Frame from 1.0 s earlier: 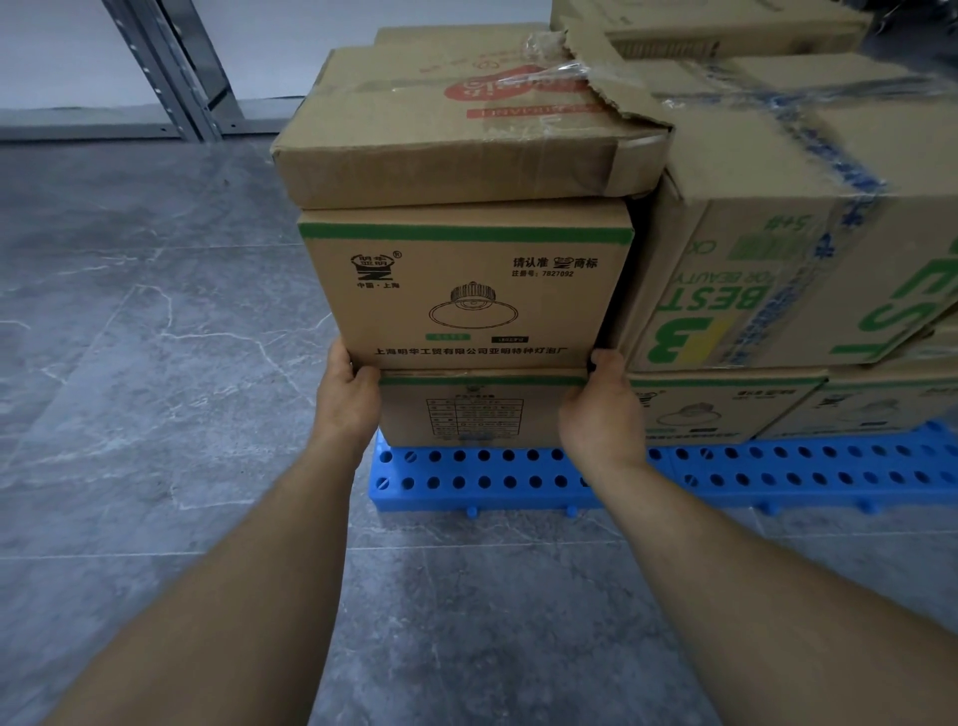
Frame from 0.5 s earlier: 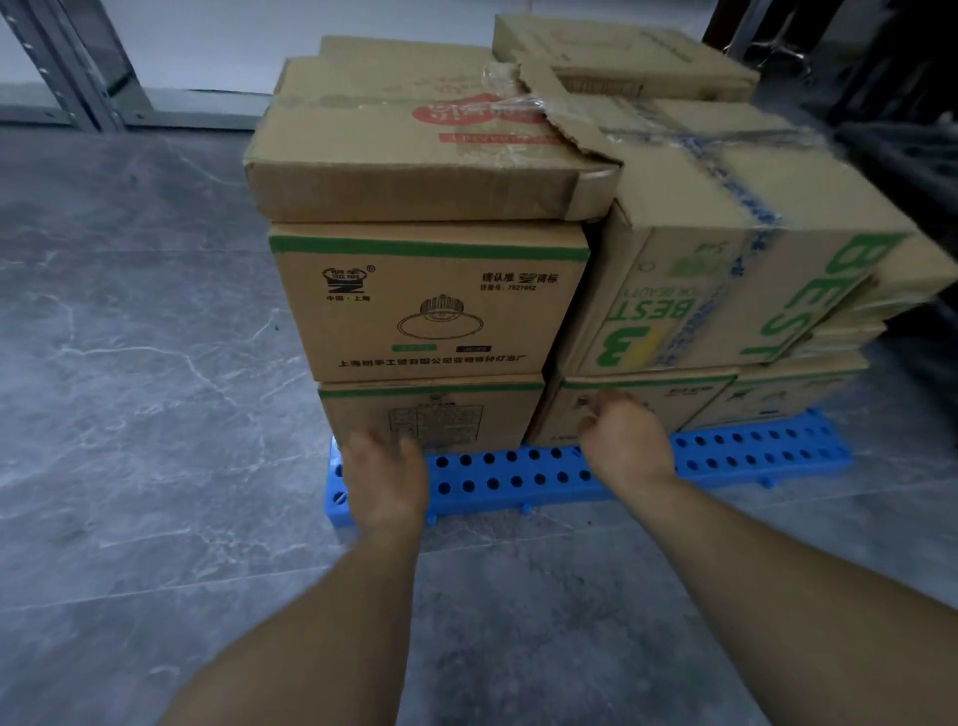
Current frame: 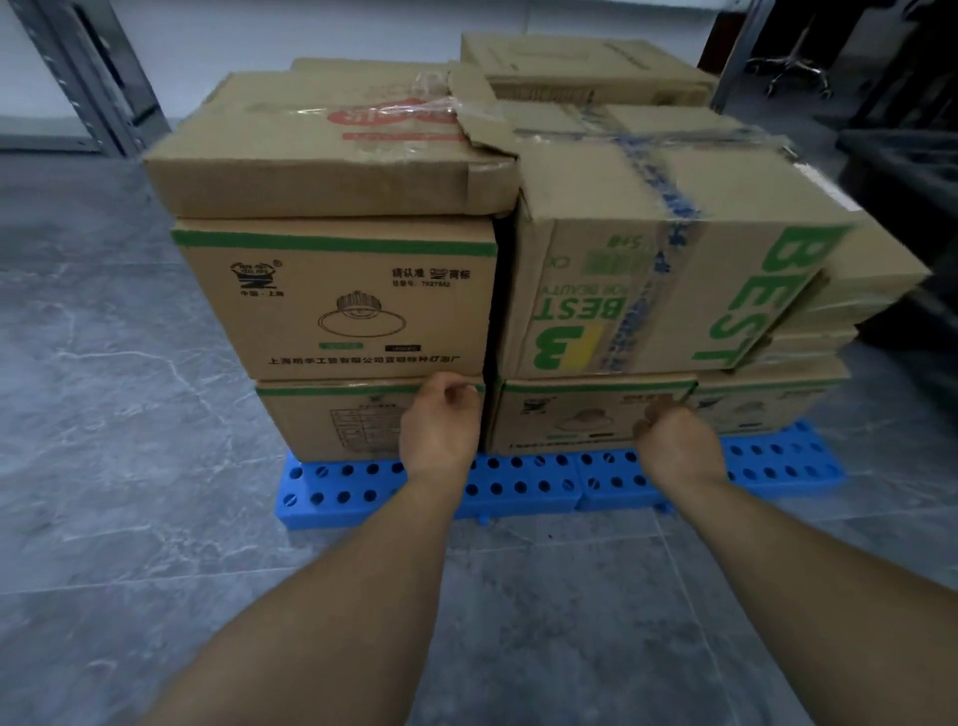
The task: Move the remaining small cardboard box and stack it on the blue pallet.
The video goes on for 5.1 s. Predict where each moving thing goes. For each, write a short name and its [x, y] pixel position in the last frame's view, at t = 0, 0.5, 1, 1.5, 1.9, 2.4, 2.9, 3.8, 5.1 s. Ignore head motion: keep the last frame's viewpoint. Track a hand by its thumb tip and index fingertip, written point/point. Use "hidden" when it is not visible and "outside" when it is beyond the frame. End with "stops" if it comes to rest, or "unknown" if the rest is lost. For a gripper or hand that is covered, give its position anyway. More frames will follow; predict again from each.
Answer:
left hand: [462, 384]/[465, 380] [503, 389]/[485, 373] [496, 387]/[486, 374] [530, 405]/[515, 393] [692, 394]/[667, 380] [734, 391]/[693, 365] [722, 403]/[683, 371] [696, 420]/[660, 384] [706, 405]/[679, 388]
right hand: [652, 420]/[650, 431] [706, 388]/[698, 368] [703, 393]/[683, 388] [722, 388]/[703, 378] [808, 398]/[785, 398] [859, 383]/[859, 381] [842, 383]/[829, 373] [842, 391]/[825, 381] [840, 398]/[816, 381]

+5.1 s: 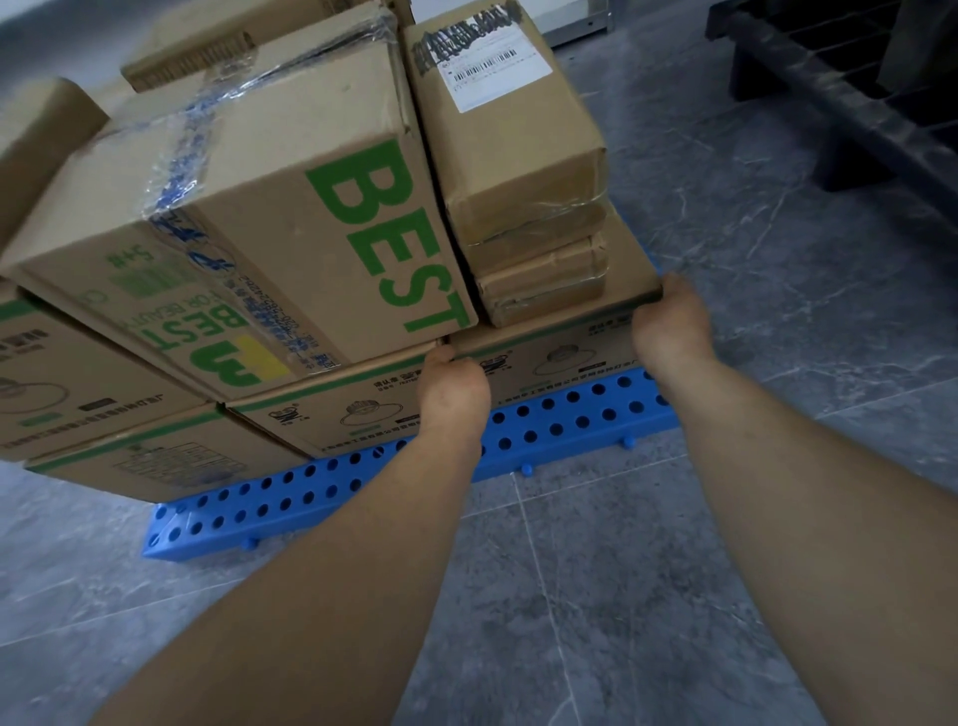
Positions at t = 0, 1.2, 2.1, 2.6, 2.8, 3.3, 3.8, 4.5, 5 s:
flat cardboard box with red logo: [37, 147] [37, 147] [37, 147] [51, 213] [45, 213] [56, 212] [56, 210] [58, 208] [65, 206]
left hand: [468, 368]/[459, 349] [370, 380]/[328, 344] outside outside outside outside outside outside outside
right hand: [656, 308]/[640, 291] [595, 284]/[586, 257] outside outside outside outside outside outside outside

